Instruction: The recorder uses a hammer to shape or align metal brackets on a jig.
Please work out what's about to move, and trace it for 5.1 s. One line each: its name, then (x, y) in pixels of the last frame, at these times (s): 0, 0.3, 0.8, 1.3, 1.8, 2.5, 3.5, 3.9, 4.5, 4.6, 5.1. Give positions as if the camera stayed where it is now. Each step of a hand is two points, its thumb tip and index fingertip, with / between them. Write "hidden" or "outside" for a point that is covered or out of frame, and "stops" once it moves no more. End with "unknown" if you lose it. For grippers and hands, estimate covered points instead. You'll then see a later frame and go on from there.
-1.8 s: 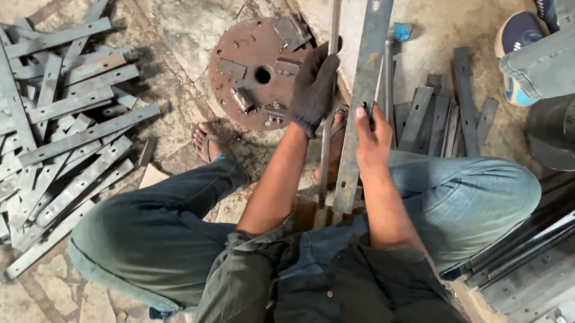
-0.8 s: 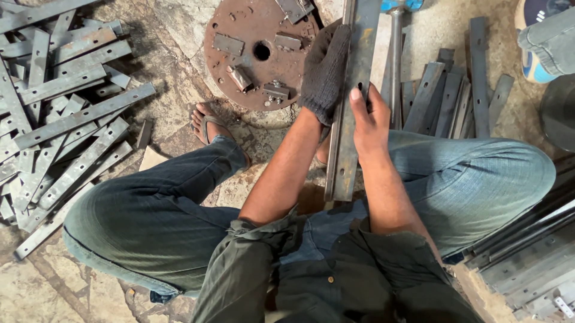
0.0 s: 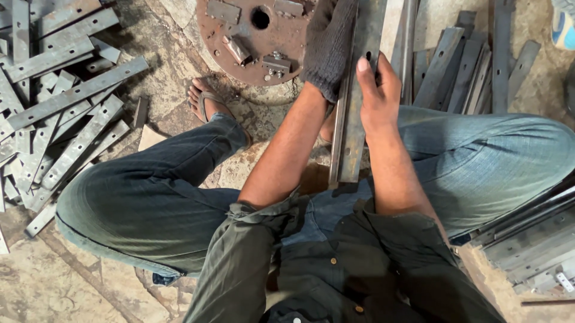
flat steel strip with holes: (364, 61) (365, 60) (364, 60) (363, 60) (367, 57) (367, 57) (355, 59) (350, 60) (349, 59) (349, 61) (352, 57)
narrow steel straightedge bar: (346, 81) (346, 79) (347, 79) (345, 79) (348, 78) (349, 78) (342, 82) (336, 87) stops
left hand: (350, 2)/(356, 3) (348, 3)/(354, 9) (348, 4)/(355, 4) (348, 4)/(354, 6) (350, 8)/(356, 5) (352, 8)/(359, 7) (351, 4)/outside (344, 5)/outside (343, 3)/(346, 1) (344, 3)/(346, 4) (347, 5)/(351, 7)
right hand: (363, 61)/(356, 60) (362, 62)/(357, 56) (360, 63)/(355, 56) (360, 62)/(355, 56) (364, 62)/(359, 57) (365, 61)/(360, 52) (359, 67)/(356, 47) (349, 68)/(355, 43) (352, 67)/(354, 43) (352, 67)/(353, 46) (359, 63)/(359, 43)

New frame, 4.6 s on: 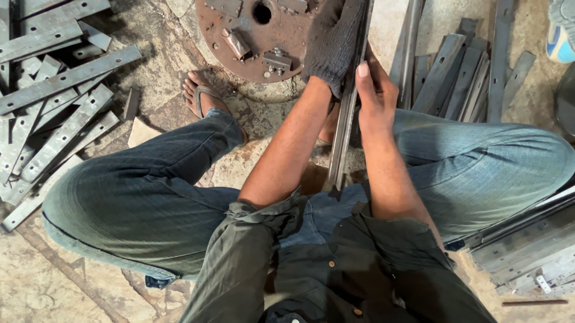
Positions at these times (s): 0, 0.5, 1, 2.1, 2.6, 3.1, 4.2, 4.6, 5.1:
flat steel strip with holes: (359, 61) (362, 57) (362, 55) (379, 41) (361, 18) (371, 13) outside outside outside
narrow steel straightedge bar: (348, 88) (351, 86) (348, 86) (327, 55) stops
blue-headed hammer with steel handle: (411, 38) (411, 38) (411, 38) (411, 38) (411, 38) (442, 29) (389, 24) (413, 60) (429, 73)
left hand: (357, 1)/(358, 2) (361, 3)/(362, 6) (365, 1)/outside (312, 94)/(306, 89) (345, 61)/(346, 67) (356, 47)/(354, 56) (336, 80)/(341, 99) (346, 75)/(351, 95) (400, 29)/(443, 36)
right hand: (363, 68)/(363, 46) (370, 64)/(369, 43) (365, 66)/(369, 43) (359, 57)/(393, 37) (397, 27)/(424, 8) (432, 50)/(455, 48) (374, 51)/(381, 60) (402, 67)/(390, 87) (432, 76)/(413, 95)

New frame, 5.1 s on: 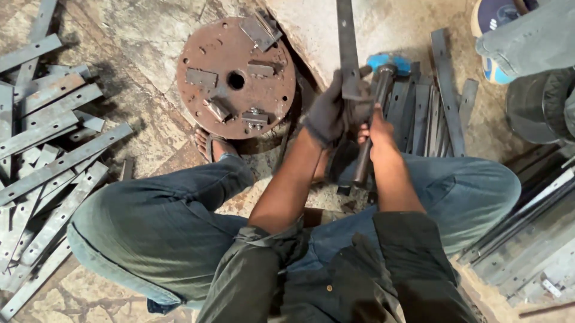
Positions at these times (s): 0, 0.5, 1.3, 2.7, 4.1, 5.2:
flat steel strip with holes: (347, 38) (351, 30) (327, 54) (346, 48) (326, 57) (340, 49)
blue-headed hammer with steel handle: (378, 103) (375, 101) (346, 70) (380, 93) (372, 69) (372, 107)
left hand: (336, 70)/(370, 70) (348, 59)/(361, 56) (315, 98)/(310, 102) (332, 107)/(336, 123) (311, 113)/(324, 122) (324, 86)/(352, 94)
right hand: (378, 104)/(368, 121) (376, 102)/(365, 120) (336, 93)/(347, 96) (369, 102)/(371, 115) (358, 86)/(358, 98) (364, 115)/(361, 130)

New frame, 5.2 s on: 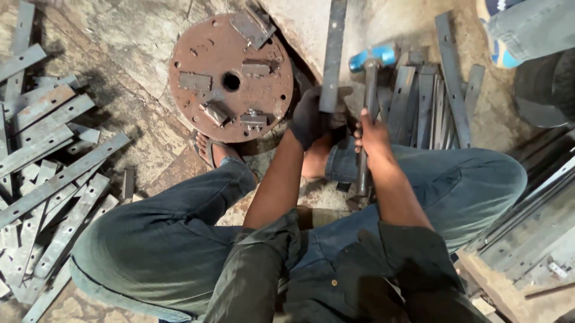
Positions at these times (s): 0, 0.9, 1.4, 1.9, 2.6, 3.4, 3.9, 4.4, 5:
flat steel strip with holes: (334, 43) (360, 27) (325, 51) (315, 60) (322, 46) (358, 15) (354, 21) (323, 49) (324, 59)
blue-headed hammer with steel handle: (370, 100) (377, 102) (365, 94) (337, 61) (361, 87) (377, 68) (370, 85) (362, 80) (339, 67)
left hand: (319, 83)/(349, 91) (349, 51)/(371, 56) (317, 105)/(320, 106) (305, 105)/(313, 117) (305, 93)/(324, 102) (352, 36)/(371, 42) (348, 44)/(372, 51) (316, 94)/(321, 105) (313, 95)/(319, 113)
right hand: (363, 111)/(359, 126) (372, 112)/(366, 127) (352, 114)/(357, 125) (331, 76)/(344, 77) (354, 103)/(365, 106) (365, 110)/(370, 107) (356, 106)/(360, 111) (351, 103)/(354, 113) (332, 91)/(341, 94)

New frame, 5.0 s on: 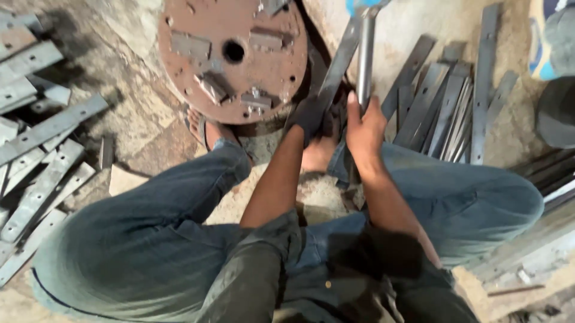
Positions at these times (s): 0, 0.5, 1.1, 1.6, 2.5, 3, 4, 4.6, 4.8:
flat steel strip with holes: (345, 49) (341, 41) (409, 26) (415, 38) (361, 43) (350, 42) (417, 36) (364, 41) (355, 39)
blue-headed hammer with steel handle: (365, 67) (376, 76) (395, 75) (408, 74) (423, 77) (401, 43) (407, 82) (404, 90) (422, 72)
left hand: (327, 91)/(331, 111) (308, 88)/(325, 103) (398, 44)/(419, 53) (409, 46)/(425, 50) (334, 99)/(327, 107) (323, 106)/(315, 116) (403, 51)/(416, 76) (354, 98)/(351, 95) (335, 83)/(329, 91)
right hand: (352, 95)/(362, 98) (364, 99)/(373, 99) (366, 105)/(374, 88) (372, 108)/(378, 103) (400, 101)/(397, 108) (390, 49)/(395, 57) (391, 108)/(389, 96) (384, 116)/(381, 123) (395, 98)/(396, 99)

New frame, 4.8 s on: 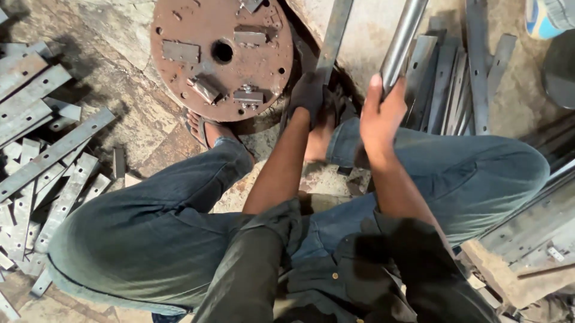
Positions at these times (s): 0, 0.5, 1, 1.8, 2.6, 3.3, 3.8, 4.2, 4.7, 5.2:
flat steel strip with holes: (337, 27) (337, 29) (334, 31) (363, 10) (331, 30) (329, 25) (352, 16) (360, 10) (362, 13) (340, 22)
blue-headed hammer with steel handle: (398, 49) (368, 45) (358, 51) (379, 54) (385, 48) (367, 39) (374, 71) (379, 66) (378, 66) (374, 71)
left hand: (322, 74)/(318, 83) (322, 78)/(326, 87) (319, 101)/(322, 115) (354, 28)/(365, 49) (310, 110)/(315, 119) (308, 128)/(310, 108) (346, 46)/(363, 68) (353, 24)/(364, 53) (356, 31)/(368, 60) (326, 58)/(350, 70)
right hand: (374, 79)/(376, 80) (351, 70)/(361, 75) (349, 72)/(361, 79) (358, 95)/(370, 84) (363, 83)/(365, 94) (357, 54)/(367, 64) (370, 99)/(375, 105) (365, 93)/(370, 107) (366, 96)/(370, 106) (361, 94)/(366, 107)

